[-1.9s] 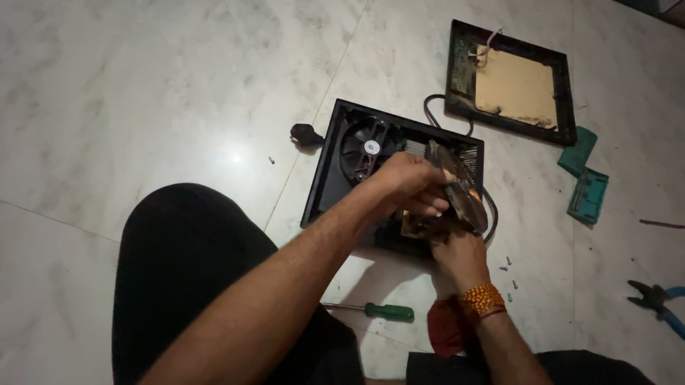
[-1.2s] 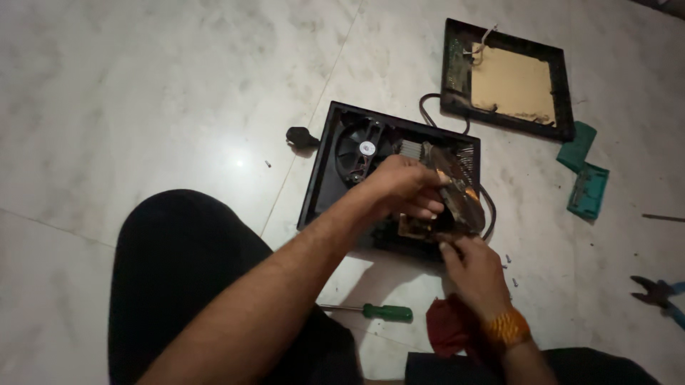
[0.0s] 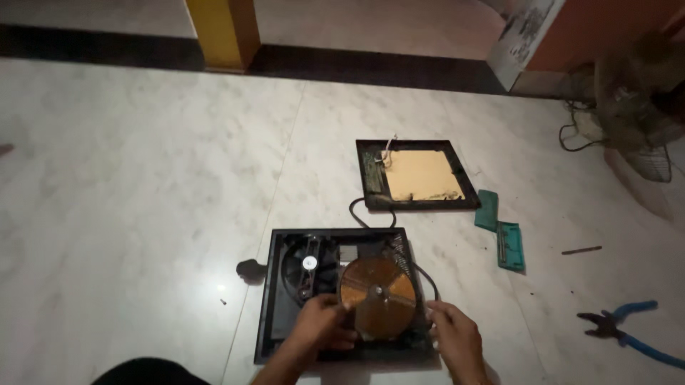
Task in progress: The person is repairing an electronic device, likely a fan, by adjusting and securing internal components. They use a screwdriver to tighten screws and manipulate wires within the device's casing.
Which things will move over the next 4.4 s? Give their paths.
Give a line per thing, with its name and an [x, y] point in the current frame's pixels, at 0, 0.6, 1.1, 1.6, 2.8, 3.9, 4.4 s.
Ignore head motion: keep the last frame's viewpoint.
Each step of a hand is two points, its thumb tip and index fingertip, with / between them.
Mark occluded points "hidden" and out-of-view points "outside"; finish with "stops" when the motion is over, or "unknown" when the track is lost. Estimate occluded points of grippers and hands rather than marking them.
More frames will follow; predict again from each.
round copper induction coil: [378, 296] [377, 301] [375, 301] [373, 300] [368, 291] [376, 281] [371, 279]
left hand: [348, 302]/[349, 304] [341, 303]/[347, 306] [331, 307]/[332, 311] [332, 307]/[328, 319] [331, 274]/[325, 283] [341, 262]/[341, 270] [332, 261]/[329, 272]
right hand: [435, 310]/[427, 307] [420, 287]/[418, 276] [411, 286]/[412, 282] [407, 284]/[407, 274] [409, 289]/[405, 283] [432, 265]/[407, 275] [430, 264]/[406, 276]

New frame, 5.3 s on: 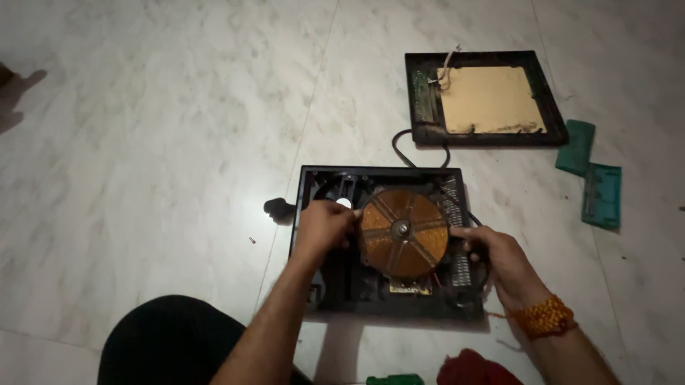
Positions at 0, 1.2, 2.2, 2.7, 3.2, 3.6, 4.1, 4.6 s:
round copper induction coil: [402, 232] [400, 251] [397, 247] [406, 230] stops
left hand: [360, 211]/[354, 220] [358, 206]/[350, 216] [367, 215]/[350, 205] [418, 268]/[386, 181] [422, 272]/[387, 183] [421, 268]/[388, 183] [425, 271]/[392, 183] [426, 272]/[391, 185]
right hand: [470, 227]/[451, 234] [455, 267]/[457, 248] [469, 249]/[468, 236] [509, 218]/[508, 208] [457, 256]/[461, 248] [450, 273]/[453, 279] [455, 259]/[464, 250] [455, 250]/[459, 243]

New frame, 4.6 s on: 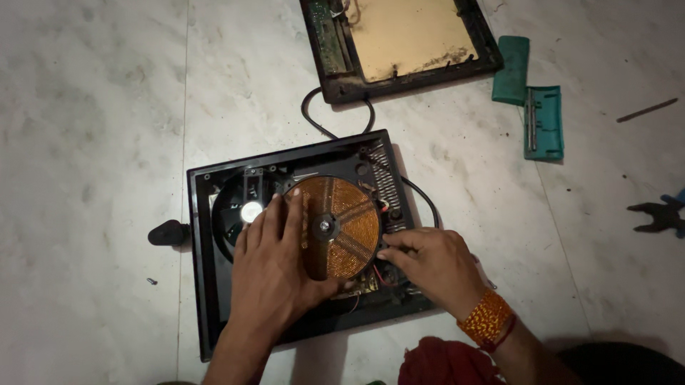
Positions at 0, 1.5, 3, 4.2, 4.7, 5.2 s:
small metal screw: hidden hidden [321, 280] [377, 145] [280, 173] [276, 186]
left hand: [350, 292]/[292, 188] [331, 322]/[337, 303] [318, 252]/[335, 269] [291, 265]/[238, 192] [271, 229]/[253, 207] [250, 201]/[260, 204]
right hand: [383, 253]/[388, 240] [535, 308]/[532, 302] [332, 320]/[335, 296] [383, 144]/[380, 139] [283, 170]/[289, 164] [278, 182]/[286, 177]

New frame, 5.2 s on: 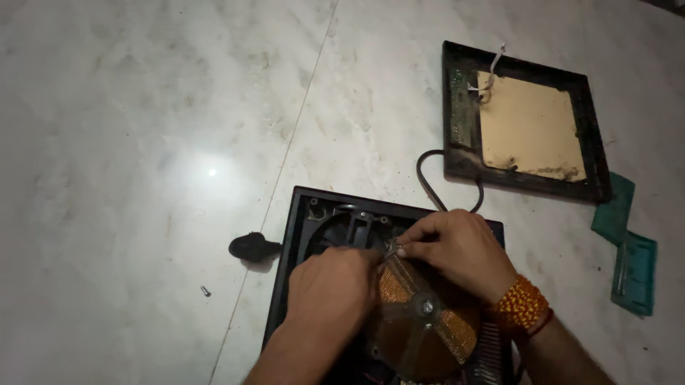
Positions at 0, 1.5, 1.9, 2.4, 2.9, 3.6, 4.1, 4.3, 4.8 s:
green-handled screwdriver: outside outside outside outside outside outside outside outside [619, 374]
left hand: [379, 266]/[378, 268] [383, 282]/[373, 272] [385, 276]/[370, 271] [386, 280]/[375, 264] outside outside outside outside [441, 369]/[420, 333]
right hand: [400, 248]/[405, 243] [394, 248]/[404, 243] [392, 250]/[405, 244] [403, 305]/[409, 287] outside outside outside outside outside

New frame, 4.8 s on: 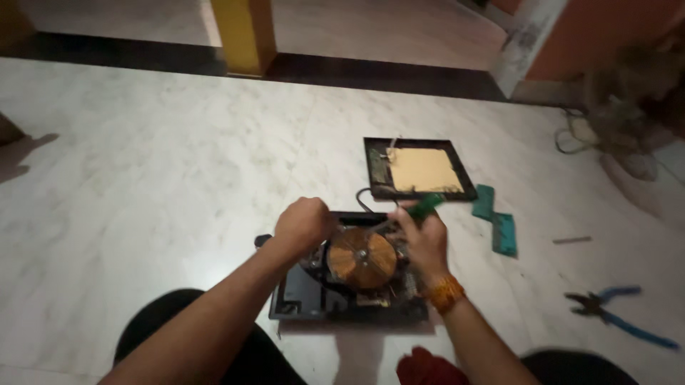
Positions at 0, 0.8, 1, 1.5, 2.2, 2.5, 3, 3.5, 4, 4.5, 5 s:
green-handled screwdriver: [405, 215] [341, 178] [345, 178] [339, 183] [337, 185] [338, 184] [323, 182] [316, 174] [318, 174] [322, 180] [316, 181]
left hand: [332, 231]/[323, 223] [324, 213]/[336, 209] [310, 213]/[319, 207] [316, 224]/[328, 214] [318, 223]/[328, 214] [319, 223]/[328, 213] [328, 213]/[331, 207] stops
right hand: [400, 211]/[400, 207] [340, 188]/[349, 177] [349, 188]/[356, 175] [347, 192]/[353, 173] [346, 194]/[350, 177] [344, 194]/[349, 178] [326, 196]/[335, 179] [329, 186]/[330, 161] stops

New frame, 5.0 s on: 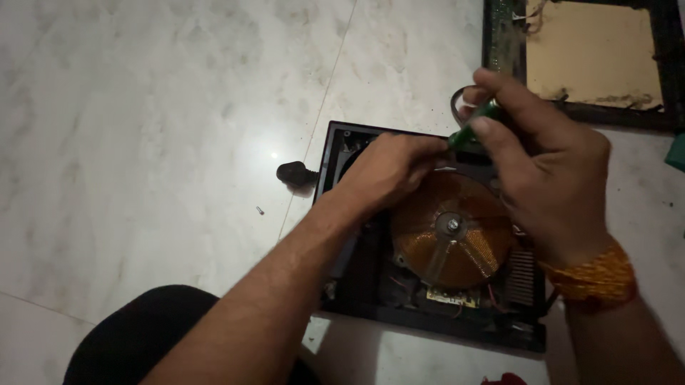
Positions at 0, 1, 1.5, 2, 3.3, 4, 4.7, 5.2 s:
green-handled screwdriver: [462, 138] [471, 136] [475, 139] [509, 119] [467, 120] [461, 121] [472, 120] [461, 118]
left hand: [440, 164]/[451, 154] [440, 160]/[452, 148] [441, 167]/[450, 155] [437, 171]/[442, 157] [441, 155]/[452, 145] [434, 158]/[445, 144] [435, 154]/[447, 141] [433, 153]/[452, 137]
right hand: [477, 123]/[490, 78] [474, 131]/[485, 93] [466, 123]/[479, 96] [490, 115]/[503, 83] [461, 120]/[476, 81] [464, 124]/[479, 90] [454, 123]/[477, 78] [462, 116]/[472, 73]

